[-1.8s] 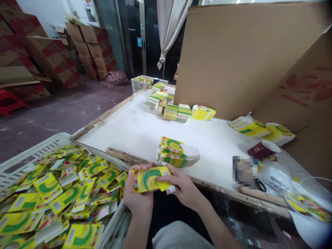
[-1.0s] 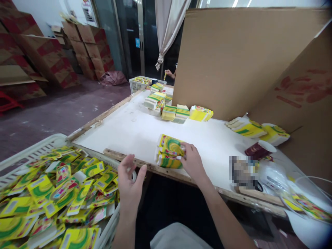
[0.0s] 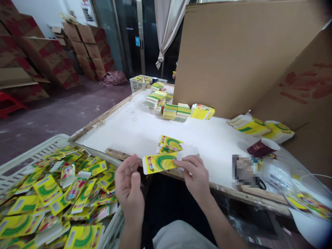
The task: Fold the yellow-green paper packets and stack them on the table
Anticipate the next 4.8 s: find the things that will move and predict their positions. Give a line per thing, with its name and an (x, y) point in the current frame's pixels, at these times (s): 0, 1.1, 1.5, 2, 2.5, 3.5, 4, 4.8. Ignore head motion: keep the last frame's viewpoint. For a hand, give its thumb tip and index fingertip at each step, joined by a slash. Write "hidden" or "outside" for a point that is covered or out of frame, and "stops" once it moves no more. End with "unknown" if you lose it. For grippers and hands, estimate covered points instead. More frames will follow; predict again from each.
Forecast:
yellow-green paper packet: (162, 163) (166, 174) (154, 178) (147, 178) (101, 169) hidden hidden hidden
yellow-green paper packet: (171, 142) (171, 142) (171, 142) (171, 142) (173, 144) (132, 178) (152, 172) (180, 181)
left hand: (136, 171)/(131, 161) (168, 177)/(152, 155) (135, 166)/(134, 164) (124, 175)/(139, 167) (110, 165)/(98, 163) (116, 180)/(135, 169) (146, 170)/(146, 166) (183, 193)/(177, 166)
right hand: (182, 165)/(173, 163) (172, 174)/(168, 155) (162, 187)/(158, 168) (161, 189)/(154, 181) (177, 157)/(178, 142) (144, 208)/(145, 179) (164, 175)/(161, 176) (177, 171)/(179, 152)

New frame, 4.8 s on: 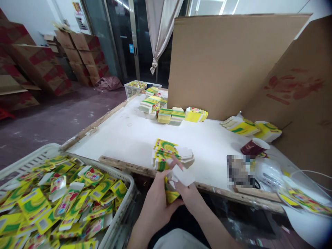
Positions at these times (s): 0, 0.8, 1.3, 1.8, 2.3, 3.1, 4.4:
yellow-green paper packet: (173, 187) (164, 172) (147, 184) (89, 189) hidden hidden hidden
yellow-green paper packet: (167, 146) (167, 146) (167, 146) (167, 146) (165, 150) (165, 154) (137, 185)
left hand: (179, 200)/(171, 172) (167, 180)/(142, 161) (132, 178)/(137, 173) (119, 177)/(69, 173) (153, 174)/(149, 167) (160, 175)/(157, 168) (116, 186)/(135, 171)
right hand: (172, 177)/(173, 156) (175, 169)/(174, 154) (162, 192)/(154, 183) (176, 157)/(172, 143) (178, 159)/(173, 149) (173, 164)/(166, 143) (151, 196)/(150, 184)

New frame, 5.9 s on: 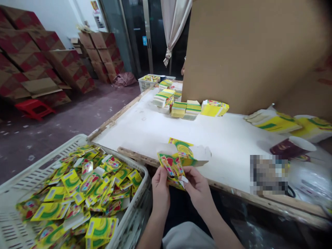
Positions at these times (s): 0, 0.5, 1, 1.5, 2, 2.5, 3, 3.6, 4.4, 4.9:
yellow-green paper packet: (173, 169) (161, 178) (151, 177) (152, 176) (144, 180) (147, 180) (137, 176) (151, 180) (143, 180) (149, 185)
left hand: (165, 167)/(170, 167) (154, 174)/(154, 159) (135, 172)/(145, 166) (140, 169)/(148, 165) (122, 179)/(139, 169) (123, 185)/(144, 170) (104, 188)/(130, 168) (119, 201)/(142, 171) (119, 191)/(140, 169) (127, 195)/(147, 174)
right hand: (180, 179)/(178, 174) (183, 183)/(172, 183) (177, 181)/(171, 167) (177, 183)/(164, 177) (163, 200)/(157, 174) (159, 205)/(165, 167) (162, 201)/(183, 171) (174, 162)/(167, 156) (158, 187)/(166, 152) (167, 167)/(167, 156)

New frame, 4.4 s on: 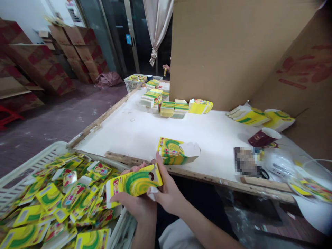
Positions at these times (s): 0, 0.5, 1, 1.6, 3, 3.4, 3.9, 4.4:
yellow-green paper packet: (135, 183) (141, 188) (135, 184) (137, 182) hidden hidden hidden hidden
yellow-green paper packet: (174, 147) (174, 147) (174, 147) (174, 147) (172, 147) (164, 152) (146, 175) (160, 172)
left hand: (109, 199)/(131, 173) (117, 203)/(139, 177) (115, 192)/(137, 168) (119, 188)/(139, 168) (108, 173)/(124, 162) (144, 166)/(150, 159) (136, 176)/(149, 164) (137, 180)/(134, 159)
right hand: (151, 189)/(157, 152) (158, 168)/(159, 156) (147, 200)/(151, 164) (155, 190)/(147, 180) (183, 153)/(179, 146) (179, 161)/(177, 151) (155, 191)/(155, 175) (180, 168)/(169, 167)

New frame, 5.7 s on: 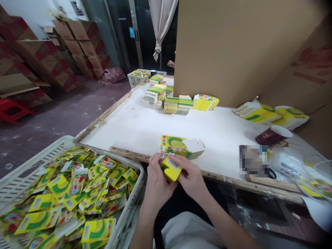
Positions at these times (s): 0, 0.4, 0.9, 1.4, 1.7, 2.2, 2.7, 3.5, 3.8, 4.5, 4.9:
yellow-green paper packet: (177, 143) (177, 143) (177, 143) (174, 143) (161, 157) (152, 167) (165, 169) (177, 173) (170, 167) stops
right hand: (176, 169)/(169, 155) (180, 169)/(172, 162) (177, 173)/(173, 154) (188, 150)/(182, 140) (174, 169)/(173, 151) (163, 179)/(160, 171) (183, 167)/(172, 170) (176, 169)/(171, 151) (181, 170)/(172, 158) (178, 173)/(171, 165) (178, 172)/(170, 163)

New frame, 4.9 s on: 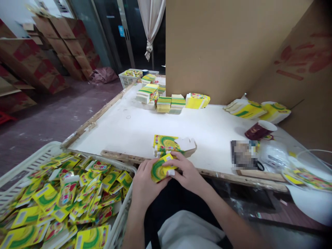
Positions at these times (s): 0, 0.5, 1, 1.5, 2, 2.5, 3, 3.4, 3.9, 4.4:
yellow-green paper packet: (169, 142) (167, 142) (134, 178) (157, 166) (158, 165) (161, 170) (173, 166) (176, 172) (164, 175) (163, 166)
left hand: (168, 176)/(161, 161) (131, 169)/(118, 158) (113, 187)/(136, 165) (150, 166)/(150, 159) (150, 168)/(152, 163) (168, 184)/(149, 155) (177, 181)/(166, 155) (175, 180)/(172, 163) (168, 177)/(164, 158) (166, 175)/(157, 160)
right hand: (171, 172)/(163, 164) (182, 149)/(174, 140) (148, 210)/(147, 180) (163, 178)/(166, 168) (164, 175)/(171, 174) (179, 167)/(166, 171) (174, 163)/(188, 145) (175, 166)/(185, 146) (168, 179)/(161, 157) (173, 172)/(164, 165)

